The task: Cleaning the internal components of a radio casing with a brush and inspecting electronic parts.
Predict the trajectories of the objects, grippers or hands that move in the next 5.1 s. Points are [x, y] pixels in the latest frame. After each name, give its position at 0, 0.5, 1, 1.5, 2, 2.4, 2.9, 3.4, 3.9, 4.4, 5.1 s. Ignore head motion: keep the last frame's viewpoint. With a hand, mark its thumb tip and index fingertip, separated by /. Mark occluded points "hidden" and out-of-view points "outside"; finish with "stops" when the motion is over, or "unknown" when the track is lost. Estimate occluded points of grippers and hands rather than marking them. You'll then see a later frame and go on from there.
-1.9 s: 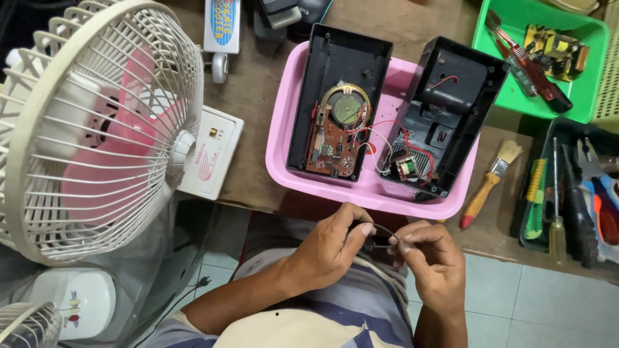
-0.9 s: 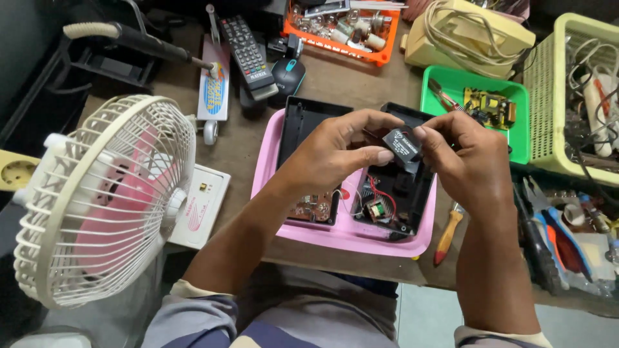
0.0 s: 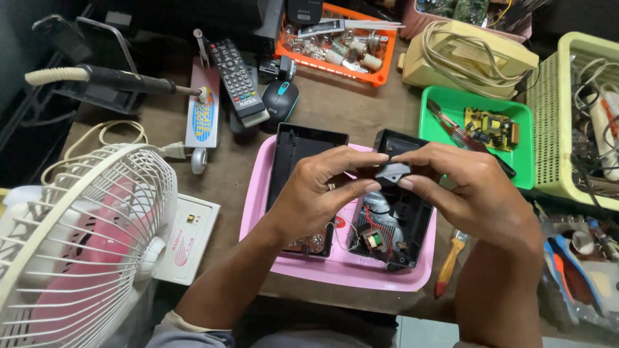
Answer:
small black capacitor with wire leads: [392, 174] [376, 172] stops
left hand: [377, 187]/[386, 160] [361, 176]/[363, 167] [369, 193]/[376, 159] [363, 180]/[371, 174] [366, 187]/[374, 162] stops
right hand: [404, 186]/[396, 161] [392, 223]/[380, 155] [393, 182]/[387, 166] [395, 181]/[387, 146] [401, 168]/[393, 154] [399, 169]/[393, 152] [399, 171]/[391, 153] stops

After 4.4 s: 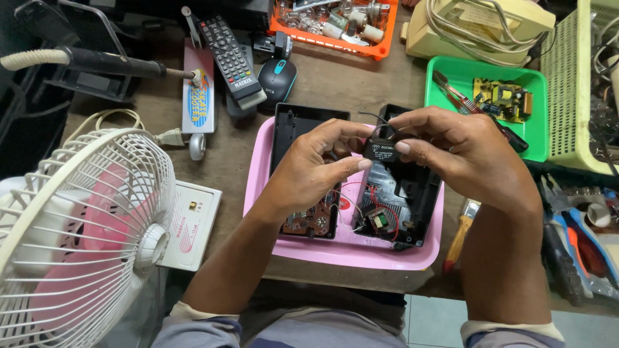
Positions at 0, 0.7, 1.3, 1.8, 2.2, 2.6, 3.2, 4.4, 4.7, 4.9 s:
small black capacitor with wire leads: [381, 151] [381, 151] [382, 151] [381, 152] [380, 152] [381, 152] [369, 157] [346, 157] [349, 158] [354, 165]
left hand: [368, 163]/[377, 135] [368, 163]/[376, 137] [368, 163]/[376, 135] [367, 163]/[376, 136] [368, 164]/[376, 136] [369, 167]/[377, 139] [368, 169]/[382, 153] [341, 142]/[341, 138] [339, 144]/[339, 140] [353, 163]/[356, 161]
right hand: [402, 147]/[393, 126] [402, 149]/[392, 127] [403, 148]/[391, 128] [402, 148]/[392, 128] [402, 149]/[391, 127] [402, 149]/[391, 128] [395, 152]/[385, 131] [374, 182]/[382, 157] [391, 157]/[397, 156] [408, 133]/[407, 138]

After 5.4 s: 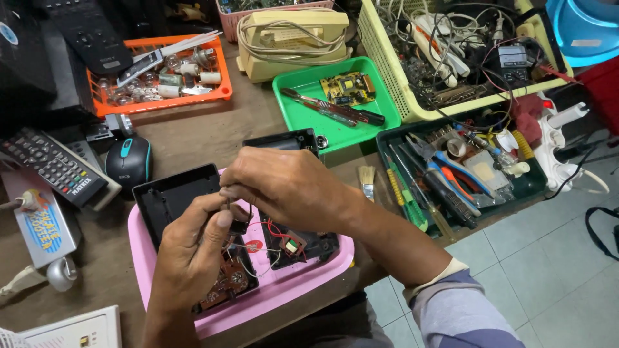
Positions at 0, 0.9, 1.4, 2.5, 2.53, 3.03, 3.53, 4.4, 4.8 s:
tangled black cable: [470, 37] [470, 37] [470, 37] [470, 37] [470, 37] [470, 37] [470, 37] [445, 24] [438, 28]
left hand: [225, 215]/[237, 204] [213, 209]/[227, 207] [237, 222]/[240, 231] [233, 237]/[241, 214] [234, 238]/[241, 212] [172, 216]/[178, 203] [134, 234]/[144, 226] [117, 246]/[122, 240] unknown
right hand: [227, 192]/[227, 184] [232, 198]/[239, 192] [237, 199]/[249, 202] [251, 193]/[267, 196] [255, 191]/[267, 195] [350, 188]/[357, 192] [512, 56]/[512, 53] [443, 13]/[445, 7] [441, 37]/[437, 41]

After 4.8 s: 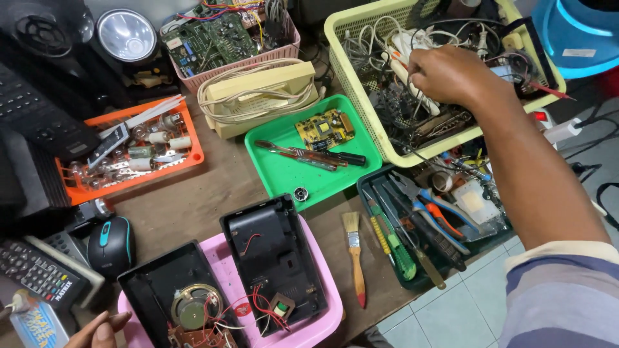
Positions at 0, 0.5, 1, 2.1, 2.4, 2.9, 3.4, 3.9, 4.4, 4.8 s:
tangled black cable: [418, 53] [447, 43] [447, 43] [428, 44] [418, 53] [436, 41] [437, 58] [448, 41] [419, 46] [416, 44]
right hand: [417, 77]/[415, 77] [374, 94]/[377, 82] [380, 83]/[387, 86] [410, 64]/[428, 39] [419, 59]/[420, 50] [437, 46]/[441, 32] [415, 55]/[417, 33] [395, 71]/[407, 30] [423, 40]/[419, 38] [433, 51]/[426, 57]

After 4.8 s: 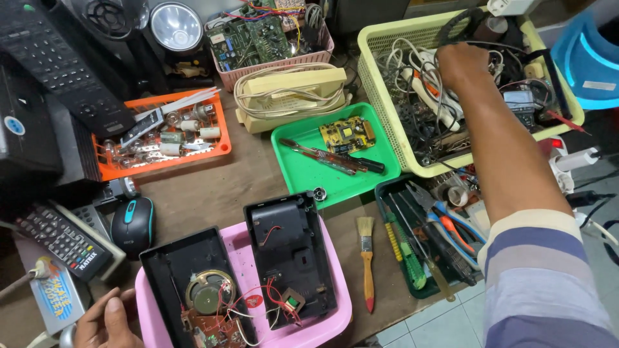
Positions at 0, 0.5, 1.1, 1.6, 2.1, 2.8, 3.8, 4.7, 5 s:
white and orange corded tool: [434, 100] [434, 100] [434, 100] [434, 100] [434, 100] [434, 100] [432, 77] [430, 103] [430, 103]
white square power socket with cord: hidden hidden [480, 24] [459, 49] [449, 49] [435, 50] [430, 59] stops
tangled black cable: [447, 60] [440, 58] [471, 78] stops
right hand: [457, 70]/[449, 75] [449, 76]/[447, 73] [498, 11]/[510, 29] [471, 34]/[486, 40] [479, 36]/[480, 38] [447, 39]/[451, 52] [457, 89]/[432, 73] [433, 123]/[434, 121] [433, 123]/[421, 107]

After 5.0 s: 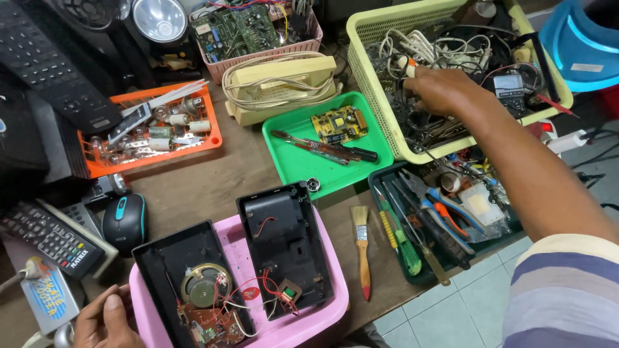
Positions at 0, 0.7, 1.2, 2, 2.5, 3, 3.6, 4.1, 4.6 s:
small dark electronic part: hidden [421, 92] [419, 79] [425, 88] [423, 75] hidden hidden hidden hidden
right hand: [424, 110]/[412, 94] [433, 105]/[421, 92] [440, 88]/[430, 77] [439, 90]/[431, 86] [421, 80]/[419, 71] [435, 101]/[427, 99] [424, 94]/[416, 88] [441, 81]/[426, 77] [432, 79]/[427, 75]

